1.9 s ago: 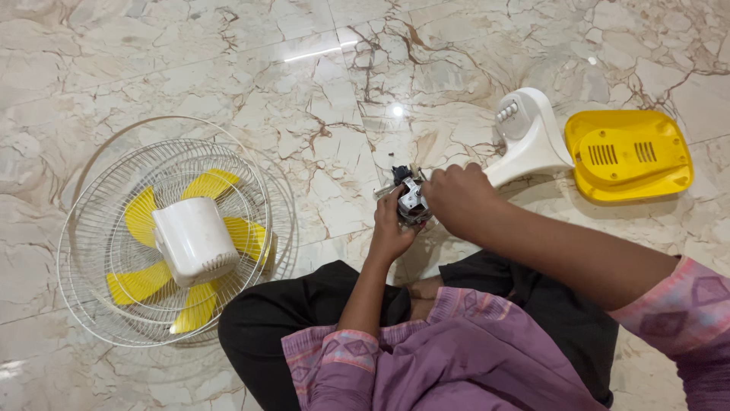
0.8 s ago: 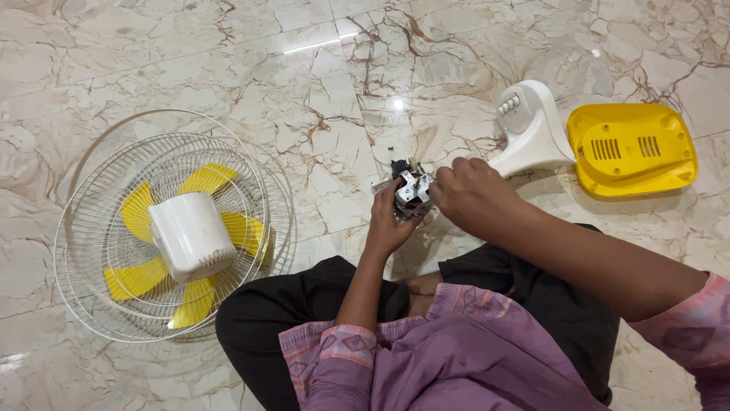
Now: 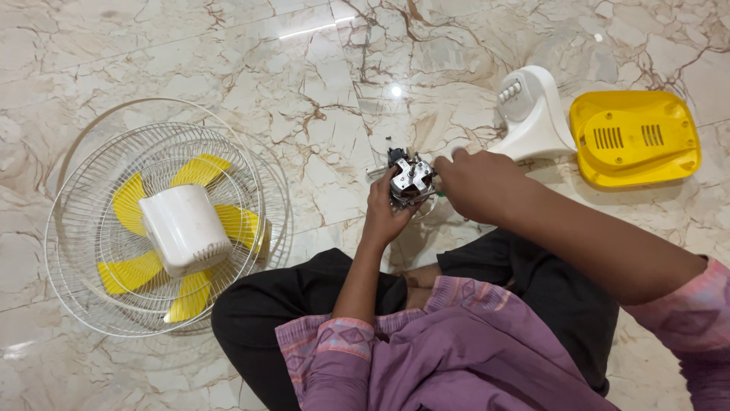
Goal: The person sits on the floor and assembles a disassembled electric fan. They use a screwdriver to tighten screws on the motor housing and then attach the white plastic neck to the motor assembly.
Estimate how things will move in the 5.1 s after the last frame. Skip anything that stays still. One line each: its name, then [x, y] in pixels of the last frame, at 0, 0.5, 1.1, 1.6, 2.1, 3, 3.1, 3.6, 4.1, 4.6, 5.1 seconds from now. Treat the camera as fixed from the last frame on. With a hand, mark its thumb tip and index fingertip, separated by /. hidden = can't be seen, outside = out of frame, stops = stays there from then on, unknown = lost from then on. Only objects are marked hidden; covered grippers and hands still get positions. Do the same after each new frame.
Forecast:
green-handled screwdriver: [440, 193] [441, 193] [442, 192] [421, 193] [425, 176] [443, 174] [441, 175] [433, 188] [429, 188] stops
right hand: [442, 188]/[444, 171] [446, 192]/[443, 185] [449, 196]/[453, 175] [434, 205]/[422, 178] [422, 181]/[421, 149] [459, 178]/[469, 156] [457, 181]/[468, 156] [445, 194]/[454, 171] [440, 194]/[446, 171] [439, 194]/[445, 172] [436, 193]/[439, 171]

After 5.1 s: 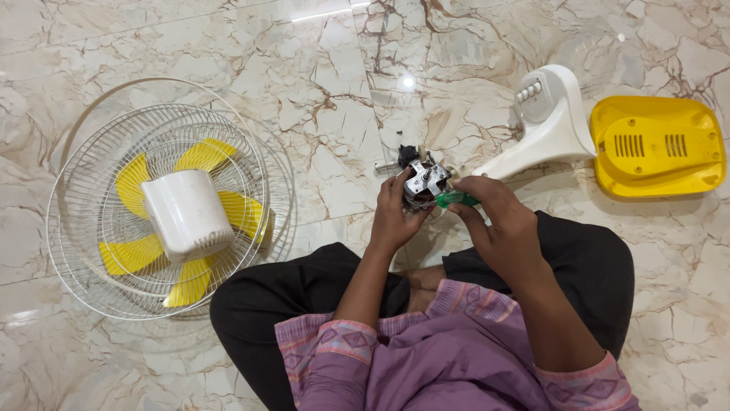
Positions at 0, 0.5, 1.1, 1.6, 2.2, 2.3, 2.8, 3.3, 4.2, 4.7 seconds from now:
green-handled screwdriver: [443, 200] [440, 196] [458, 196] [444, 197] [463, 199] [469, 199] [494, 217] [463, 234] stops
left hand: [432, 209]/[408, 169] [432, 209]/[407, 168] [432, 210]/[409, 168] [432, 209]/[408, 169] [432, 209]/[408, 170] [431, 210]/[408, 169] [431, 211]/[408, 171] [433, 211]/[412, 171] [435, 215]/[416, 174] [431, 219]/[420, 179]
right hand: [452, 205]/[458, 183] [444, 200]/[453, 179] [438, 173]/[466, 192] [456, 198]/[445, 181] [468, 181]/[494, 189] [483, 177]/[509, 191] [520, 202]/[525, 210] [480, 234]/[485, 225] [478, 214]/[488, 210] [485, 176]/[493, 176]

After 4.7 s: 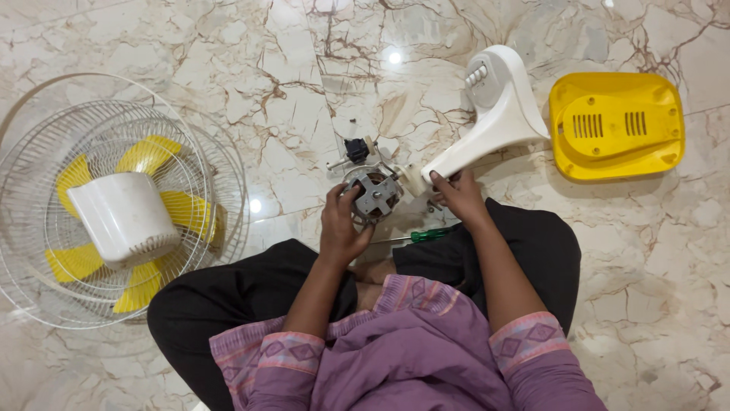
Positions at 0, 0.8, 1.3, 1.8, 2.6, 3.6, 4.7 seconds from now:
metal fan motor assembly: [374, 195] [365, 202] [358, 202] [355, 207] [353, 201] [361, 209] [363, 209]
white plastic fan neck with buttons: [505, 107] [489, 110] [475, 116] [475, 116] [475, 116] [485, 111] [484, 113]
small dark screw: [352, 120] [352, 120] [352, 120] [352, 120] [391, 147] hidden hidden
left hand: [372, 225]/[355, 186] [363, 230]/[345, 186] [356, 235]/[339, 181] [353, 237]/[335, 184] [351, 230]/[334, 180] [358, 240]/[342, 186] [361, 240]/[345, 187]
right hand: [435, 175]/[446, 174] [428, 173]/[439, 175] [365, 145]/[361, 138] [362, 143]/[361, 138] [396, 154]/[399, 149] [401, 180]/[402, 170] [403, 180]/[401, 177]

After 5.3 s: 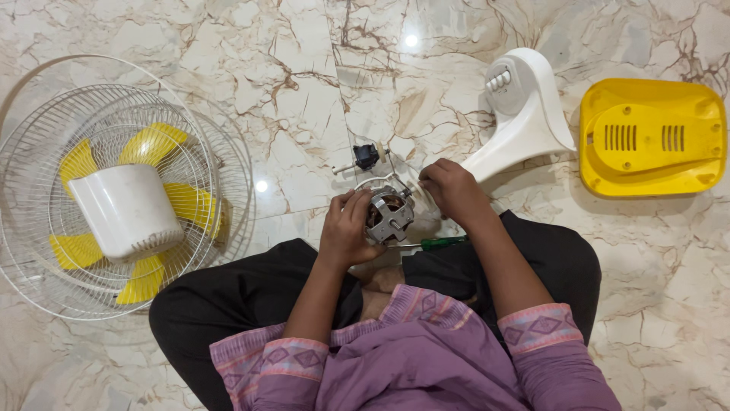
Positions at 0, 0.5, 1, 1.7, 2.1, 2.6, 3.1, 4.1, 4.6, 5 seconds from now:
metal fan motor assembly: [388, 213] [382, 207] [380, 204] [381, 202] [378, 198] [378, 201] stops
white plastic fan neck with buttons: [529, 116] [535, 127] [538, 128] [542, 134] [540, 133] [537, 129] [534, 127] [536, 133] stops
left hand: [381, 243]/[370, 193] [371, 225]/[367, 191] [365, 235]/[368, 189] [407, 191]/[407, 164] [417, 189]/[400, 172] [414, 201]/[402, 187] [420, 202]/[411, 177] [414, 200]/[412, 178] [417, 186]/[415, 181] [415, 182]/[412, 179]
right hand: [422, 183]/[423, 177] [421, 182]/[421, 176] [419, 178]/[424, 176] [425, 170]/[433, 170] [421, 181]/[417, 176] [416, 180]/[422, 177] [426, 185]/[423, 173] [423, 190]/[427, 173] [429, 233]/[428, 227] [429, 242]/[429, 236]

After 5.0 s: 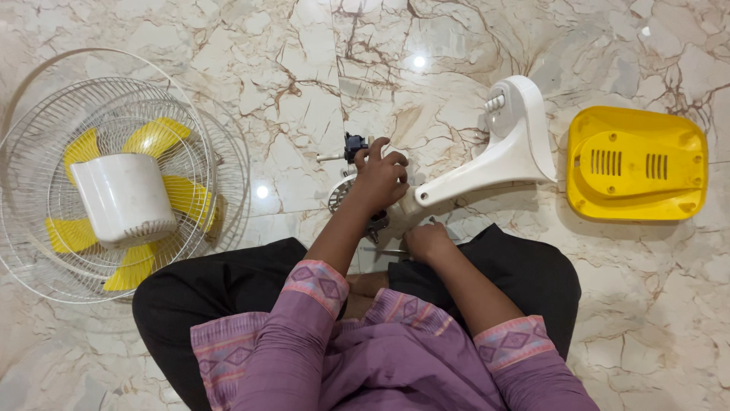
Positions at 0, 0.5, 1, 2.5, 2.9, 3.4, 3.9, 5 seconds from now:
green-handled screwdriver: [406, 252] [414, 246] [464, 172] [430, 182] [430, 183] [428, 183] [425, 184] [421, 184]
right hand: [414, 250]/[415, 244] [421, 253]/[419, 242] [471, 189]/[481, 174] [439, 188]/[453, 170] [438, 188]/[451, 171] [435, 192]/[448, 173] [434, 193]/[446, 174] [424, 188]/[429, 172]

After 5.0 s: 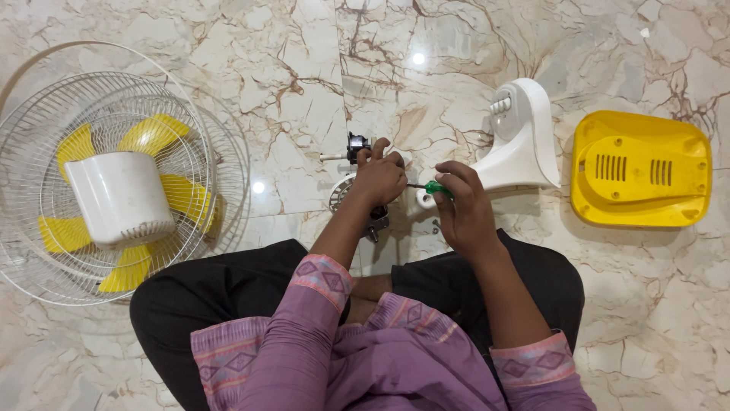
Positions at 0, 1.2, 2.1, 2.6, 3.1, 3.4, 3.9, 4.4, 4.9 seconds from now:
right hand: [433, 190]/[439, 175] [438, 197]/[432, 177] [444, 186]/[454, 173] [453, 202]/[447, 180] [449, 184]/[466, 174] [443, 189]/[470, 187] [444, 208]/[444, 185] [424, 193]/[446, 181] [435, 204]/[435, 181]

